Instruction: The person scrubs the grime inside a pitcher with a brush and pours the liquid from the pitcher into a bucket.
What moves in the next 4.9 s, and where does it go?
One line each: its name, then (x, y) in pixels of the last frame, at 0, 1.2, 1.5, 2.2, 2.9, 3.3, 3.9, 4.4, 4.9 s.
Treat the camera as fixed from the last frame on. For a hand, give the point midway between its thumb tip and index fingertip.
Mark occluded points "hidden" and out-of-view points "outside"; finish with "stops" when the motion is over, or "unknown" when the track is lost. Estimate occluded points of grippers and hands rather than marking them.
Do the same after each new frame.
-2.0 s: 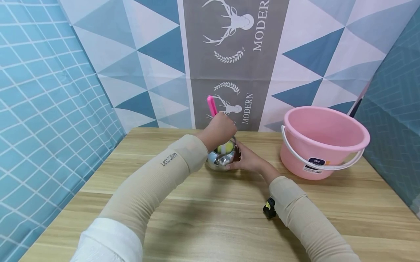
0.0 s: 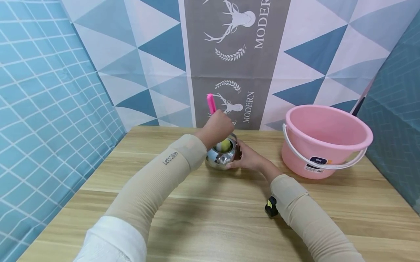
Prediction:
yellow sponge brush with pink handle: (219, 127) (220, 128) (218, 127) (215, 127) (216, 125) (215, 126) (210, 130) (209, 128) (210, 126)
left hand: (218, 130) (222, 134) (219, 133) (215, 131) (216, 130) (215, 131) (210, 141) (208, 133) (208, 131)

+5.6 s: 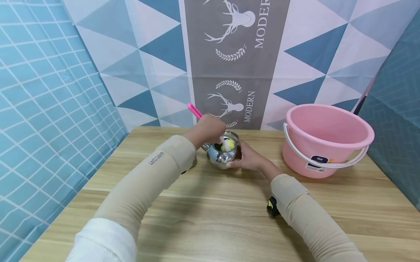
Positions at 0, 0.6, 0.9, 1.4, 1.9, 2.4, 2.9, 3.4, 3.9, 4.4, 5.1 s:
left hand: (214, 140) (209, 137) (206, 135) (207, 133) (212, 141) (210, 145) (203, 139) (205, 136) (206, 138) (204, 140) (206, 135)

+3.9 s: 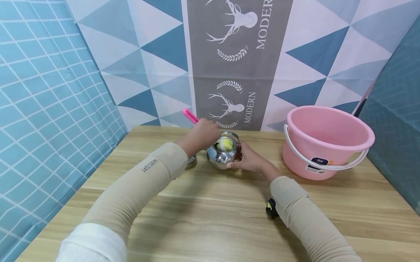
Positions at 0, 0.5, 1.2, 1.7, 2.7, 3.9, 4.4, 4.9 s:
yellow sponge brush with pink handle: (208, 131) (208, 132) (211, 128) (212, 123) (208, 120) (198, 122) (194, 126) (191, 132)
left hand: (207, 138) (205, 140) (207, 135) (208, 129) (204, 125) (193, 127) (192, 130) (186, 137)

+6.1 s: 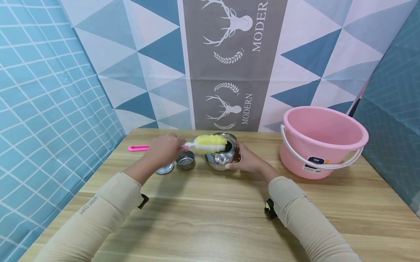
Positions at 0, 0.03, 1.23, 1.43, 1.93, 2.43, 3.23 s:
yellow sponge brush with pink handle: (184, 146) (184, 146) (191, 151) (191, 152) (185, 149) (173, 147) (152, 148)
left hand: (180, 152) (180, 152) (184, 159) (184, 159) (181, 155) (169, 153) (147, 153)

